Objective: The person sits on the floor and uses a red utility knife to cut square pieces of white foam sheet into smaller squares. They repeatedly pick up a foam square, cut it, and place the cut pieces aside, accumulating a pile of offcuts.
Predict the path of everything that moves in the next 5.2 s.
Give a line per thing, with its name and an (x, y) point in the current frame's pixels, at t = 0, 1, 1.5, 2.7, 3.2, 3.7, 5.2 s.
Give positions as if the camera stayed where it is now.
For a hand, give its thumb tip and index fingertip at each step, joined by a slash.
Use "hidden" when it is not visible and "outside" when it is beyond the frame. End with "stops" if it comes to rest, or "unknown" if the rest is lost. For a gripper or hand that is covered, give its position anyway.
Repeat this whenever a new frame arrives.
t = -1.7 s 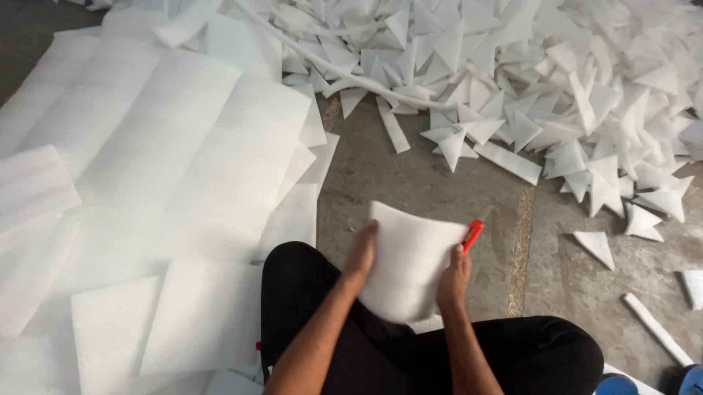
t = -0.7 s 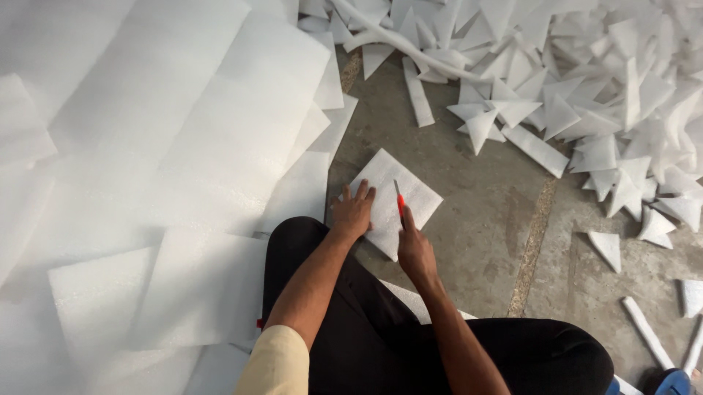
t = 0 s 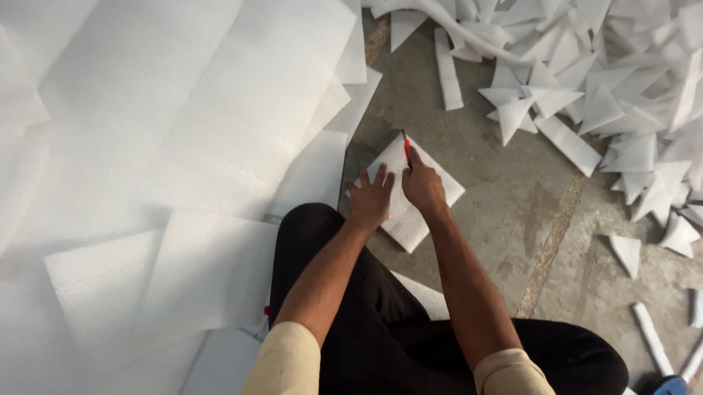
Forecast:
red utility knife: (408, 149) (418, 230) (416, 155) (421, 202) (420, 176) (418, 284) (448, 244)
white foam square: (405, 192) (404, 191) (409, 198) (414, 199) (414, 197) (413, 187) (420, 209)
left hand: (383, 211)/(391, 172) (385, 215)/(383, 176) (389, 221)/(399, 176) (398, 226)/(397, 179) (398, 221)/(398, 178) (394, 209)/(391, 197) (395, 218)/(410, 200)
right hand: (407, 170)/(412, 144) (415, 256)/(426, 226) (416, 179)/(423, 154) (422, 230)/(430, 205) (419, 199)/(425, 176) (423, 315)/(427, 283) (448, 268)/(453, 257)

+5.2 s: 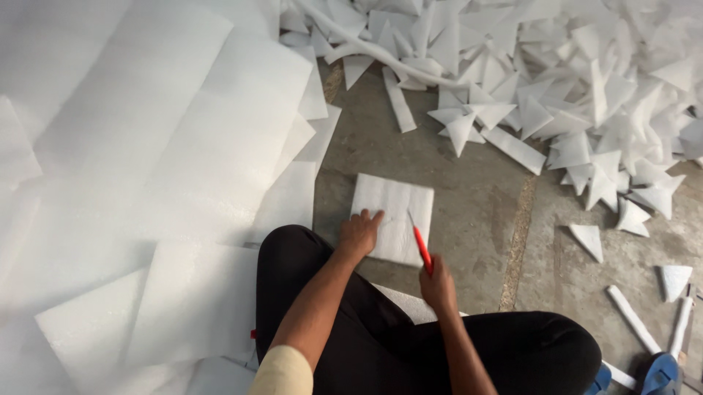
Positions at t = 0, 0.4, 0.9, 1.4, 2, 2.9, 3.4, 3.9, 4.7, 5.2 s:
red utility knife: (422, 246) (435, 238) (419, 239) (420, 240) (421, 246) (429, 236) (452, 236) (431, 231) (447, 232) (447, 241)
white foam square: (391, 218) (392, 238) (396, 231) (390, 242) (401, 274) (416, 281) outside hidden hidden hidden
white foam square: (198, 304) (198, 304) (198, 304) (198, 304) (198, 304) (198, 304) (198, 304) (198, 304) (405, 176) (389, 232)
left hand: (370, 230)/(381, 212) (367, 232)/(348, 206) (403, 238)/(390, 218) (387, 226)/(386, 213) (395, 279)/(398, 256) (414, 299)/(415, 246) (440, 63)/outside (228, 247)/(180, 226) (342, 170)/(327, 164) (371, 214)/(355, 201)
right hand: (425, 268)/(429, 258) (424, 251)/(423, 254) (408, 244)/(403, 233) (398, 255)/(400, 252) (403, 269)/(419, 242) (431, 252)/(424, 257) (451, 245)/(435, 246) (428, 238)/(416, 241) (435, 235)/(428, 243) (438, 249)/(435, 245)

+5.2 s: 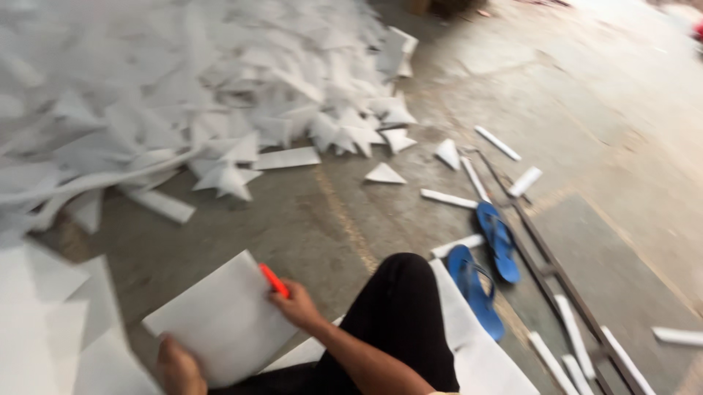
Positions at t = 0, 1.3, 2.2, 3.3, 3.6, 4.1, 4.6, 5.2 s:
red utility knife: (275, 281) (193, 313) (176, 308) (156, 289) (156, 288) (256, 363) (174, 303) (225, 337)
white foam square: (225, 320) (193, 311) stops
left hand: (197, 321)/(174, 323) (175, 345)/(158, 323) (178, 338)/(161, 319) (188, 342)/(166, 318) (184, 341)/(164, 318) (193, 343)/(165, 322) (203, 341)/(165, 316) (199, 341)/(165, 315)
right hand: (271, 295)/(270, 292) (215, 331)/(199, 305) (193, 316)/(176, 302) (176, 302)/(164, 281) (174, 298)/(158, 280) (278, 375)/(256, 354) (193, 315)/(177, 294) (246, 348)/(228, 330)

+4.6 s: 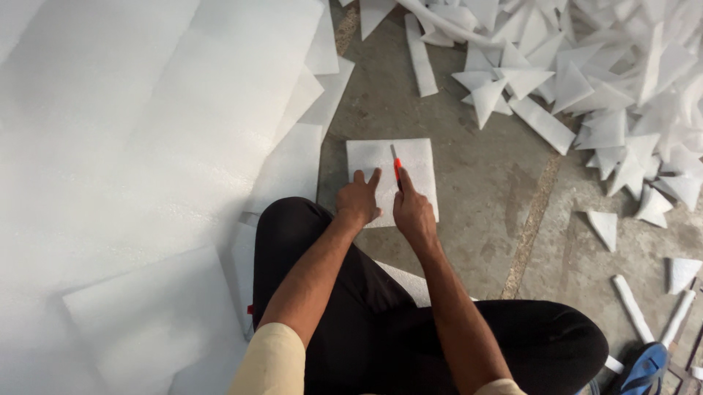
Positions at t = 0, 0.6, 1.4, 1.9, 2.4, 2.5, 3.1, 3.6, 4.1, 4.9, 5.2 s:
red utility knife: (398, 170) (400, 231) (395, 175) (391, 155) (411, 250) (427, 229) (454, 220) (444, 224) (416, 250) (481, 230) (445, 227)
white foam square: (392, 183) (392, 181) (387, 180) (388, 179) (388, 182) (394, 193) (406, 225) (409, 218) (390, 220) (374, 200) (416, 259)
left hand: (379, 212)/(375, 168) (375, 209)/(375, 166) (381, 205)/(377, 162) (379, 202)/(376, 163) (376, 203)/(380, 169) (375, 208)/(387, 180) (404, 212)/(395, 199) (403, 215)/(404, 201) (390, 209)/(389, 197) (382, 202)/(368, 183) (418, 269)/(423, 226)
right hand: (400, 192)/(404, 166) (406, 256)/(406, 228) (397, 201)/(403, 174) (393, 179)/(398, 154) (413, 277)/(424, 252) (427, 254)/(432, 240) (432, 228)/(428, 231) (419, 228)/(414, 228) (400, 257)/(410, 243) (444, 230)/(447, 233) (435, 230)/(434, 233)

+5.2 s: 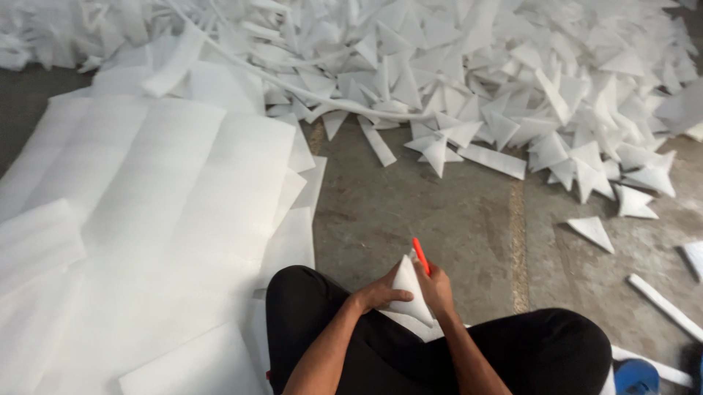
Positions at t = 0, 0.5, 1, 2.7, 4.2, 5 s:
red utility knife: (421, 255) (434, 249) (398, 265) (388, 297) stops
large scored white foam sheet: (154, 208) (154, 208) (154, 208) outside (318, 281) (393, 307)
left hand: (408, 297)/(406, 260) (338, 135)/(306, 104) (215, 350)/(194, 344) (226, 385)/(228, 352) (307, 379)/(273, 337) (350, 231)/(328, 222)
right hand: (416, 260)/(420, 264) (430, 248)/(425, 256) (397, 274)/(405, 278) unknown

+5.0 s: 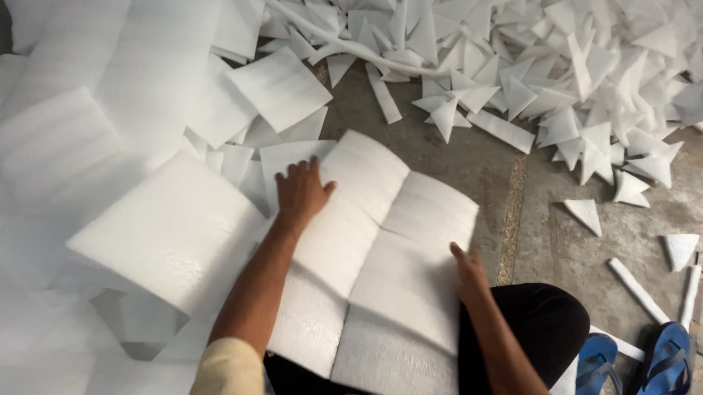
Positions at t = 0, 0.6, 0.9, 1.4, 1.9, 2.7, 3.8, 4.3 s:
large scored white foam sheet: (368, 269) (346, 261) (344, 244) (391, 239) (403, 214) (390, 208) (476, 142) (196, 149)
left hand: (334, 187)/(312, 175) (282, 212)/(262, 200) (289, 177)/(267, 176) (362, 162)/(357, 165) (372, 160)/(353, 144) (294, 180)/(303, 156) (122, 193)/(131, 167) (339, 294)/(338, 268)
right hand: (454, 247)/(469, 250) (435, 258)/(436, 265) (424, 243)/(420, 254) (441, 229)/(432, 231) (449, 204)/(450, 206) (450, 212)/(446, 210) (505, 187)/(506, 183) (305, 224)/(307, 189)

